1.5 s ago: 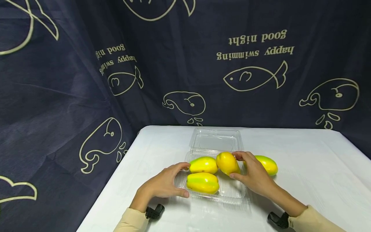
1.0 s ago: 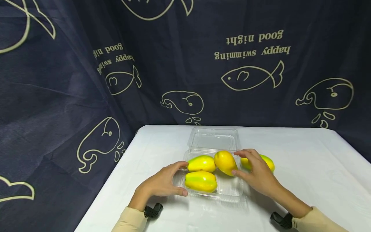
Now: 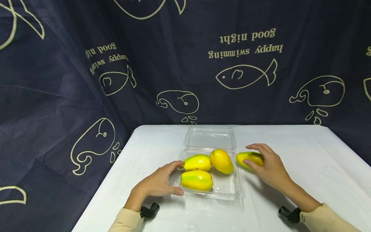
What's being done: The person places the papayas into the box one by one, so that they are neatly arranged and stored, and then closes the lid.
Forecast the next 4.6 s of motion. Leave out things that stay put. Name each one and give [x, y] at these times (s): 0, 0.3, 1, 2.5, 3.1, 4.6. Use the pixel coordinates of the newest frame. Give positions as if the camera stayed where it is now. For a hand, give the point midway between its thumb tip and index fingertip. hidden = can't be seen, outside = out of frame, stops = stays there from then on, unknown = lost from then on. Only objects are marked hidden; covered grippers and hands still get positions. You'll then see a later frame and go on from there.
yellow-green papaya: [250, 160] [251, 160] [252, 160] [251, 161] [251, 156] [239, 156]
right hand: [247, 156] [249, 157] [251, 159] [252, 161] [254, 158] [239, 158]

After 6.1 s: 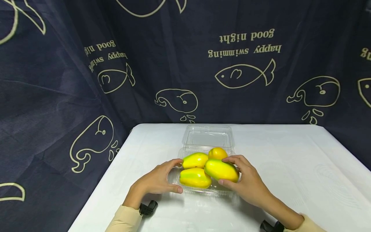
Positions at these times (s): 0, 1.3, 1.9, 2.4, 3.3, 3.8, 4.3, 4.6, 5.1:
right hand: [222, 172] [222, 177] [222, 177] [221, 178] [231, 149] [233, 144] [233, 146] stops

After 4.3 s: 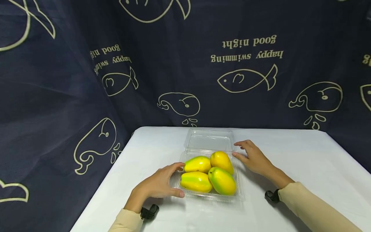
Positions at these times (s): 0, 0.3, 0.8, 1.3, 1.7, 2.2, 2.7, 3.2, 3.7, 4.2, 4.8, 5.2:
right hand: [235, 150] [235, 151] [234, 151] [234, 151] [234, 152] [234, 153] [235, 156] [235, 158] [236, 161] [238, 163] [239, 168] [239, 170]

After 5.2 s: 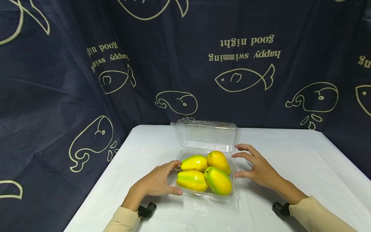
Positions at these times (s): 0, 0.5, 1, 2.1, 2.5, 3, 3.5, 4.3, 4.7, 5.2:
clear plastic box with hinged lid: [206, 161] [205, 164] [205, 167] [204, 168] stops
left hand: [182, 178] [182, 178] [182, 177] [174, 162] [175, 165] [177, 169] [176, 172] [175, 177] stops
right hand: [235, 169] [236, 175] [237, 180] [239, 189] [239, 194] [240, 196] [244, 201] [244, 199] [242, 197] [240, 189]

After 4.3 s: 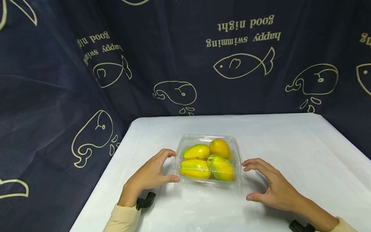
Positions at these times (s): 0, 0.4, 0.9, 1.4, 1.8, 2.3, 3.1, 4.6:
right hand: [247, 186] [245, 183] [242, 176] stops

